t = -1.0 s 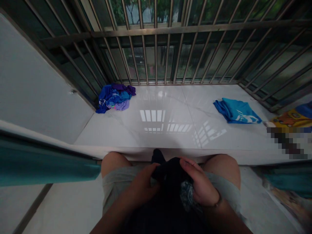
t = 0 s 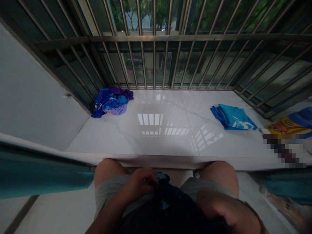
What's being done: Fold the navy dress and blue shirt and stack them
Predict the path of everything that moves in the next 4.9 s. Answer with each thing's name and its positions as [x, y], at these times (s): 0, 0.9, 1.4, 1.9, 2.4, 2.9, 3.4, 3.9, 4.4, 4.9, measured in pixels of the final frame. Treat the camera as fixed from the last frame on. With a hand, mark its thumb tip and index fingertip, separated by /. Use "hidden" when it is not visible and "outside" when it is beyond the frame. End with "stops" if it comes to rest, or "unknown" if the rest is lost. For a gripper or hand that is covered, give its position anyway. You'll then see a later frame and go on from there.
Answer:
navy dress with patterned shoulders: [175, 203] [166, 160] [172, 128] [173, 131] [168, 134] [165, 135] [165, 135] [167, 134] [167, 130] [167, 133]
left hand: [156, 188]/[154, 185] [125, 155]/[119, 145] [143, 90]/[143, 83] [162, 151]/[163, 139] [144, 159]/[147, 150] [146, 128]/[146, 122] [148, 110]/[147, 108] [145, 104]/[142, 106] [150, 99]/[146, 101] [158, 115]/[158, 108]

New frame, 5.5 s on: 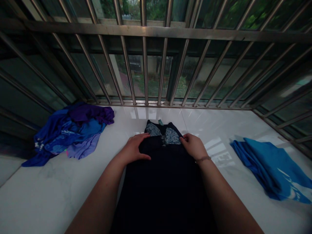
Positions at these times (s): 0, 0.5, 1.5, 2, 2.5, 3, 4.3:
navy dress with patterned shoulders: [162, 179] [163, 179] [163, 181] [166, 199] [164, 200] [164, 199] [165, 187]
left hand: [149, 156]/[150, 135] [148, 146]/[147, 145] [164, 133]/[164, 127] [136, 189]/[147, 186] [145, 167]/[144, 161] [144, 151]/[138, 150] [139, 146]/[140, 142]
right hand: [181, 138]/[182, 140] [181, 137]/[183, 139] [179, 136]/[182, 129] [202, 180]/[191, 172] [191, 182]/[191, 178] [194, 161]/[198, 173] [185, 169]/[182, 168]

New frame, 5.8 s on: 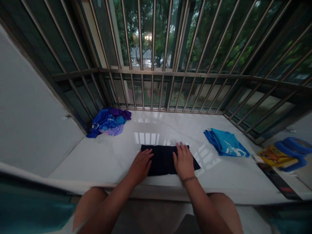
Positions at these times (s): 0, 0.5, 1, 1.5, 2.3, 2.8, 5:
navy dress with patterned shoulders: [165, 160] [164, 160] [155, 159] [155, 157] [154, 158] [151, 159] [232, 144]
left hand: [149, 162]/[153, 156] [138, 156]/[137, 148] [131, 149]/[129, 143] stops
right hand: [175, 153]/[177, 145] [185, 158]/[192, 158] [163, 155]/[159, 148] [145, 168]/[146, 159] [155, 153]/[154, 152] [137, 175]/[137, 167] [208, 142]/[203, 143]

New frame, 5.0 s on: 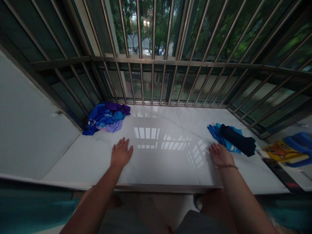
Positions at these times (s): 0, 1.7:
left hand: [130, 146]/[128, 140] [99, 120]/[101, 123]
right hand: [214, 139]/[208, 139] [185, 171]/[181, 163]

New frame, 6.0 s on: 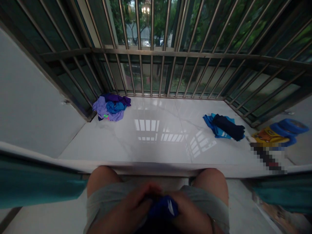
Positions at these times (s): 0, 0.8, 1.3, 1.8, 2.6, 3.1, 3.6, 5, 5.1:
royal blue Yantai Marathon T-shirt: [163, 208] [166, 191] [149, 181] [155, 165] [168, 136] [164, 145] stops
left hand: [152, 209]/[161, 198] [127, 166]/[127, 164] [100, 183]/[103, 176] [98, 130]/[98, 132] [140, 164]/[147, 155] [136, 179]/[140, 176] [145, 143]/[144, 135] [166, 135]/[164, 128] [166, 136]/[164, 128]

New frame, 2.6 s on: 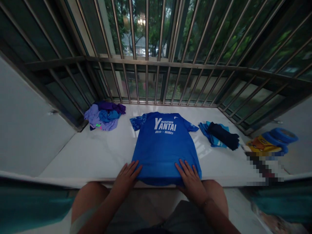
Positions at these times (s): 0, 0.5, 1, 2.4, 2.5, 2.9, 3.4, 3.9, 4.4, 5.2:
royal blue Yantai Marathon T-shirt: [164, 146] [160, 156] [156, 157] [158, 157] [158, 157] [158, 158] [158, 159] stops
left hand: [134, 178]/[142, 168] [128, 197]/[133, 194] [139, 154]/[139, 146] [162, 146]/[160, 137] [162, 146]/[160, 137] [162, 146]/[160, 137] [162, 146]/[160, 137] [162, 146]/[160, 137] [157, 142]/[156, 137] [143, 158]/[145, 151]
right hand: [181, 183]/[174, 164] [186, 199]/[177, 186] [169, 156]/[167, 148] [196, 144]/[198, 147] [196, 142]/[198, 145] [187, 139]/[189, 137] [182, 155]/[180, 149] [175, 148]/[177, 141] [171, 143]/[177, 137] [171, 143]/[176, 137]

